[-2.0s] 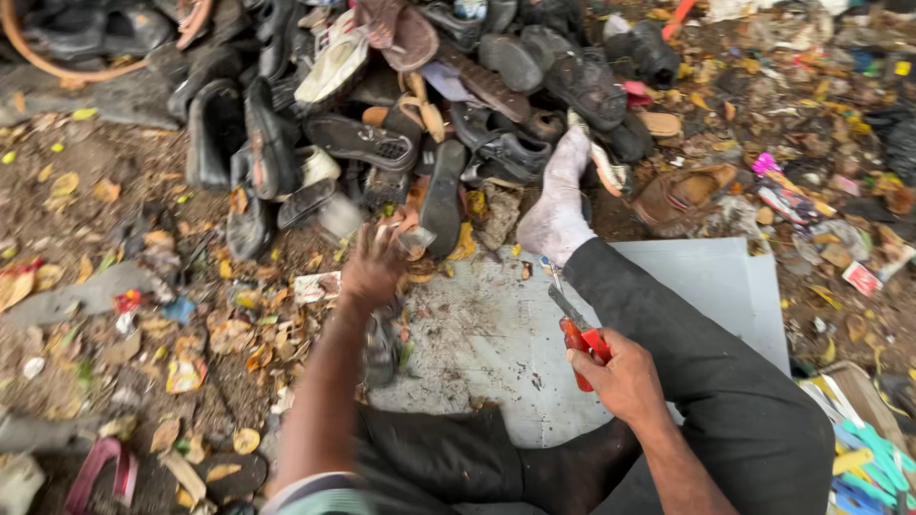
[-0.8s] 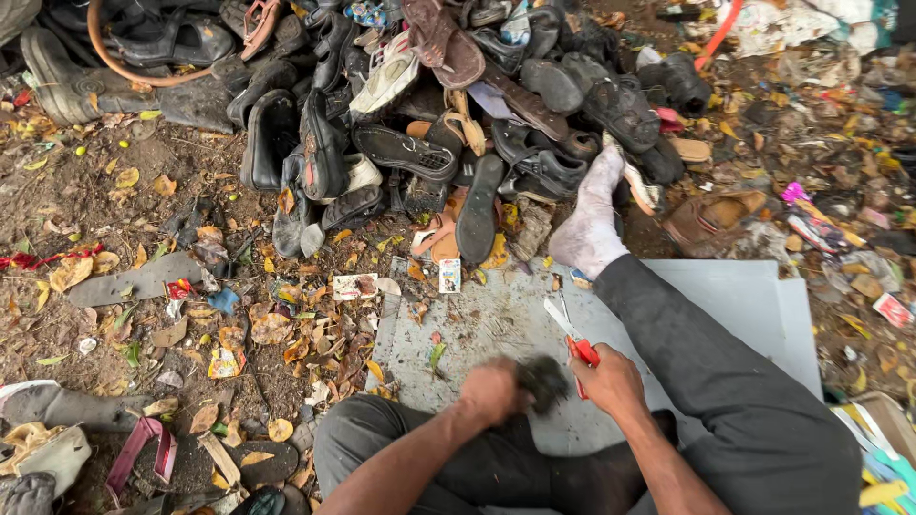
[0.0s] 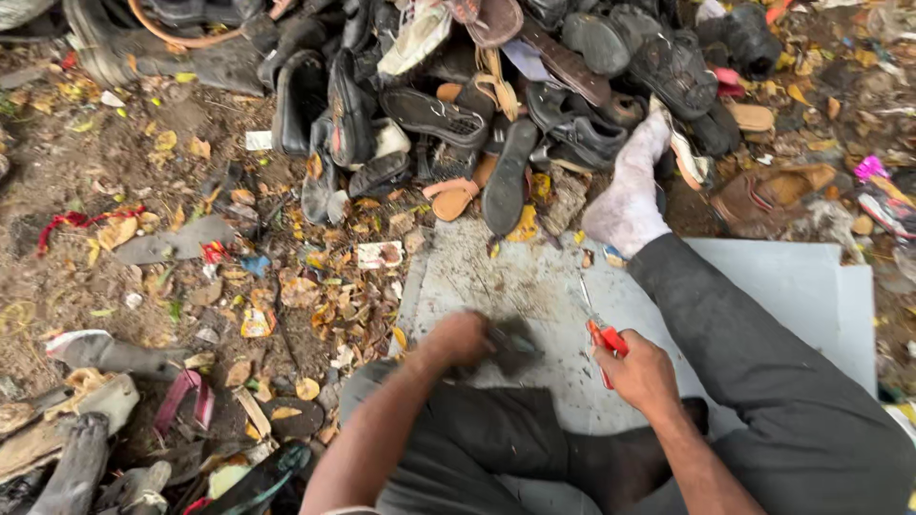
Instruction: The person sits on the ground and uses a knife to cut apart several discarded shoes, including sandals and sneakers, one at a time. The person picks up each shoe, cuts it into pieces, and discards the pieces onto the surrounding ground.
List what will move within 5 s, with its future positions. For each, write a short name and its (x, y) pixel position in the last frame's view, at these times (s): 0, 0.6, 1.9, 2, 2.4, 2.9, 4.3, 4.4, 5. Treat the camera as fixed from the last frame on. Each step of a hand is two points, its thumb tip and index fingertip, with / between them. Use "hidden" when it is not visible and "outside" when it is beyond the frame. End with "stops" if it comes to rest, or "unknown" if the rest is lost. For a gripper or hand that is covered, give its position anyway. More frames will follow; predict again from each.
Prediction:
red-handled knife: (610, 338) (613, 319) (660, 328) (589, 347) (561, 334) (534, 327) (506, 322) (510, 316) (495, 322)
red-handled screwdriver: (594, 326) hidden hidden (696, 251) stops
dark grey strapped sandal: (504, 346) (496, 312) (498, 309) (492, 317) (485, 320) (483, 310) (485, 319) (490, 310) (476, 310)
left hand: (487, 347)/(478, 331) (488, 302)/(474, 303) (514, 288)/(501, 279) (513, 295)/(503, 283) (502, 293)/(492, 287) (494, 292)/(488, 283) (489, 295)/(487, 287) (489, 294)/(482, 288) (460, 288)/(463, 281)
right hand: (594, 350)/(618, 350) (615, 344)/(636, 345) (665, 356)/(645, 357) (607, 378)/(592, 380) (574, 346)/(568, 344) (540, 338)/(542, 340) (515, 337)/(514, 329) (514, 342)/(513, 332) (500, 336)/(502, 331)

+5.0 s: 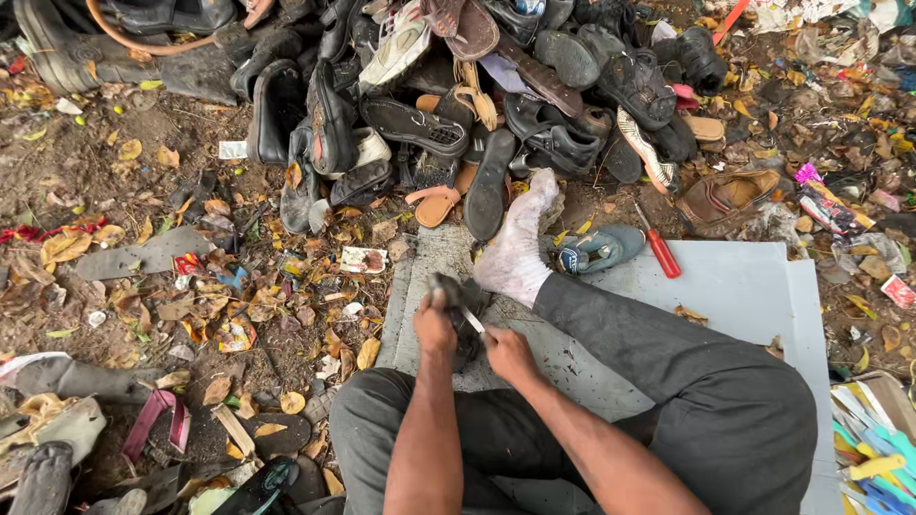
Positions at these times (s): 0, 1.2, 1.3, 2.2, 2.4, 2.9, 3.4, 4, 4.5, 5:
red-handled knife: (478, 326) (466, 309) (469, 315) (478, 332) (505, 306) (513, 311) (514, 327) (496, 309) (493, 314) (488, 321)
dark grey strapped sandal: (461, 315) (450, 298) (451, 300) (482, 336) (482, 336) (486, 330) (491, 328) (492, 319) (490, 318) (488, 326)
left hand: (440, 295)/(442, 288) (451, 294)/(430, 281) (453, 293)/(431, 281) (404, 285)/(387, 292) (492, 335)/(458, 315) (490, 342)/(488, 321) (495, 339)/(482, 326) (498, 339)/(490, 330) (494, 332)/(483, 328) (492, 331)/(484, 330)
right hand: (485, 339)/(486, 335) (473, 326)/(471, 309) (476, 329)/(473, 313) (491, 350)/(487, 330) (513, 323)/(513, 305) (522, 334)/(521, 318) (526, 344)/(525, 328) (512, 330)/(506, 312) (512, 339)/(507, 320) (508, 343)/(503, 325)

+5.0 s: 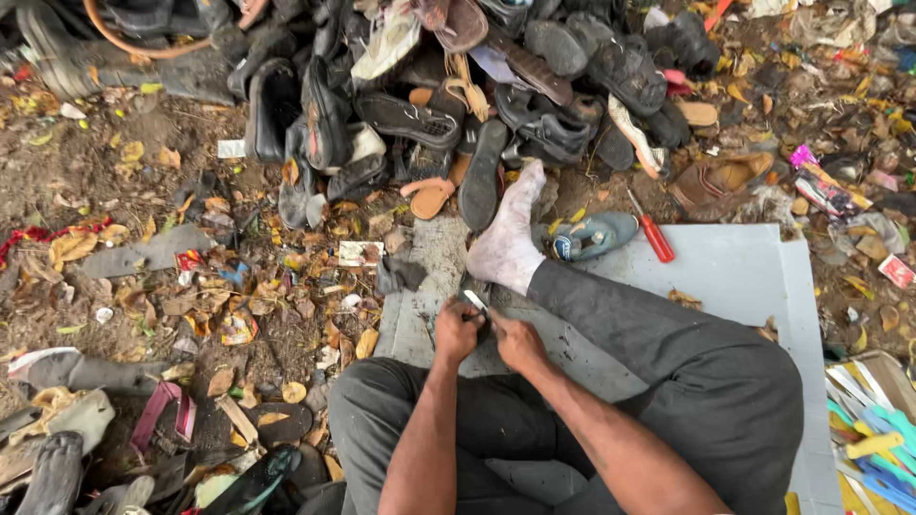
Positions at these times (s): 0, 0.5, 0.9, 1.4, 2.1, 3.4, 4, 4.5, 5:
red-handled knife: (478, 303) (487, 317) (486, 331) (464, 295) (466, 312) (499, 355) (518, 332) (502, 326) (499, 330)
dark grey sandal strap piece: (399, 275) (399, 275) (399, 275) (399, 275) (399, 275) (214, 368) hidden hidden hidden
left hand: (481, 313)/(474, 313) (480, 312)/(472, 311) (467, 296)/(467, 297) (450, 300)/(440, 296) (451, 308)/(448, 305) (313, 321)/(318, 329) (467, 313)/(458, 326) (241, 317)/(230, 315) (463, 133)/(444, 111)
right hand: (497, 324)/(493, 307) (500, 340)/(492, 321) (499, 354)/(491, 332) (478, 313)/(474, 298) (487, 335)/(473, 313) (518, 371)/(511, 354) (536, 358)/(531, 337) (521, 354)/(515, 334) (518, 345)/(512, 337)

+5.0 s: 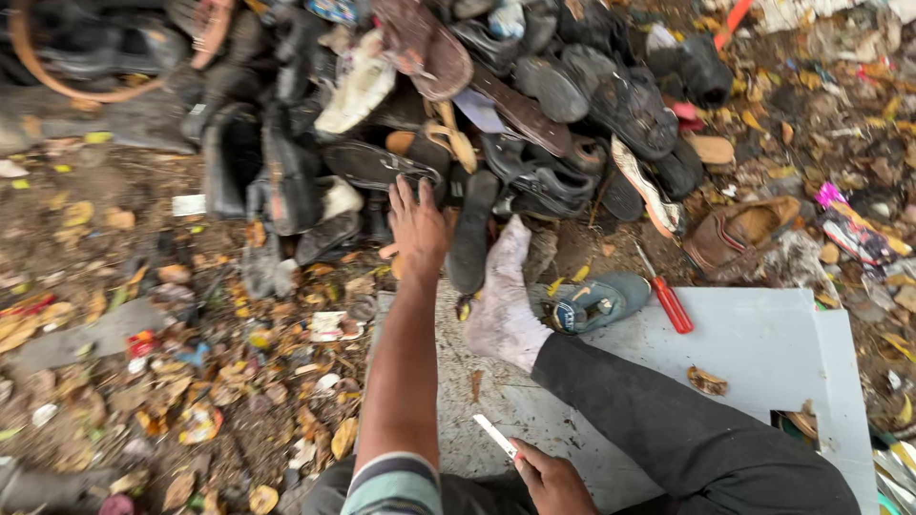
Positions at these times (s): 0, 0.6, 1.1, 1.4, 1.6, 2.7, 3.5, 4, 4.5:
red-handled knife: (497, 436) (478, 454) (476, 452) (485, 452) (474, 450) (477, 460) (504, 448) (497, 415) (474, 387)
black shoe with patterned sole: (384, 169) (224, 260) hidden hidden hidden hidden hidden hidden hidden
black flat sandal: (426, 160) (426, 160) (426, 160) (453, 151) (449, 281) hidden hidden hidden hidden
small black and green shoe: (328, 237) (328, 237) (328, 237) (328, 237) (328, 237) (295, 259) (449, 360) (440, 364) (445, 366)
left hand: (443, 212)/(420, 189) (277, 418)/(266, 388) (408, 215)/(359, 189) (441, 218)/(392, 183) (394, 331)/(361, 284) (312, 261)/(299, 251) (468, 383)/(444, 369) (455, 371)/(442, 369) (453, 371)/(445, 368)
right hand: (519, 459)/(512, 442) (507, 483)/(496, 462) (508, 477)/(500, 463) (510, 475)/(503, 456) (500, 476)/(492, 457) (502, 487)/(492, 469) (522, 486)/(517, 456) (508, 438)/(507, 421) (489, 406)/(487, 388)

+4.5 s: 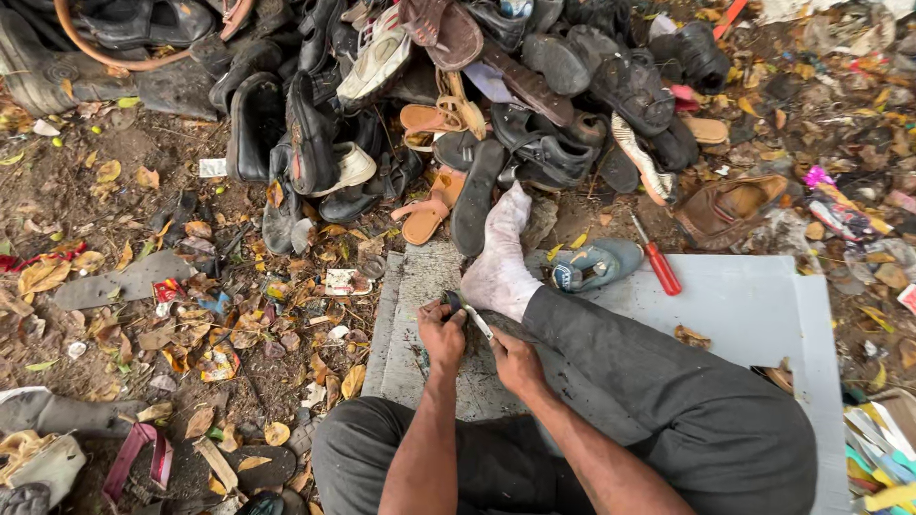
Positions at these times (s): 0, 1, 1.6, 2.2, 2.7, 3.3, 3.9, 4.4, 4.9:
red-handled knife: (481, 325) (481, 326) (480, 331) (478, 342) (487, 347) (482, 350) (477, 352) (470, 367) (491, 378)
left hand: (461, 312)/(454, 309) (464, 315)/(453, 311) (464, 316)/(449, 305) (460, 313)/(448, 317) (459, 309)/(450, 313) (457, 306)/(444, 310) (461, 306)/(452, 308) (460, 298)/(457, 303) (478, 330)/(458, 318)
right hand: (494, 341)/(492, 326) (493, 346)/(490, 329) (494, 355)/(490, 338) (493, 359)/(491, 346) (495, 364)/(491, 348) (493, 367)/(489, 350) (491, 378)/(490, 370) (488, 379)/(484, 365) (501, 387)/(494, 368)

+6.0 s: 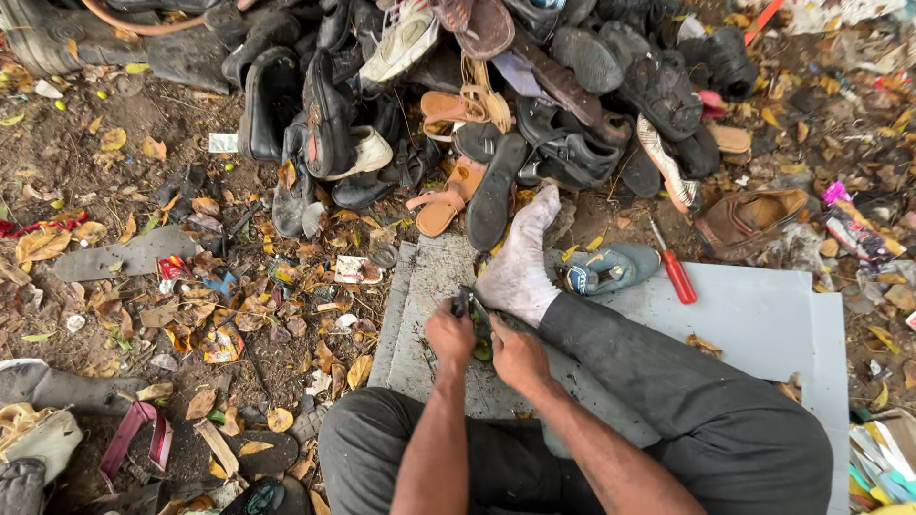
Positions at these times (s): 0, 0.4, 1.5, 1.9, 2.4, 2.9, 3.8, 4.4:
red-handled knife: (482, 312) (476, 306) (484, 308) (476, 302) (482, 321) (487, 335) (499, 366) (503, 374)
small black and green shoe: (474, 322) (466, 312) (474, 318) (465, 313) (469, 322) (477, 327) (485, 333) (488, 334)
left hand: (462, 307)/(456, 304) (456, 320)/(453, 303) (462, 296)/(453, 284) (456, 302)/(452, 292) (452, 302)/(439, 292) (455, 306)/(435, 300) (454, 336)/(448, 319) (454, 346)/(449, 329)
right hand: (495, 337)/(492, 316) (490, 329)/(486, 311) (495, 335)/(494, 314) (487, 328)/(483, 307) (492, 342)/(490, 320) (500, 364)/(496, 344) (507, 375)/(490, 346) (514, 394)/(504, 364)

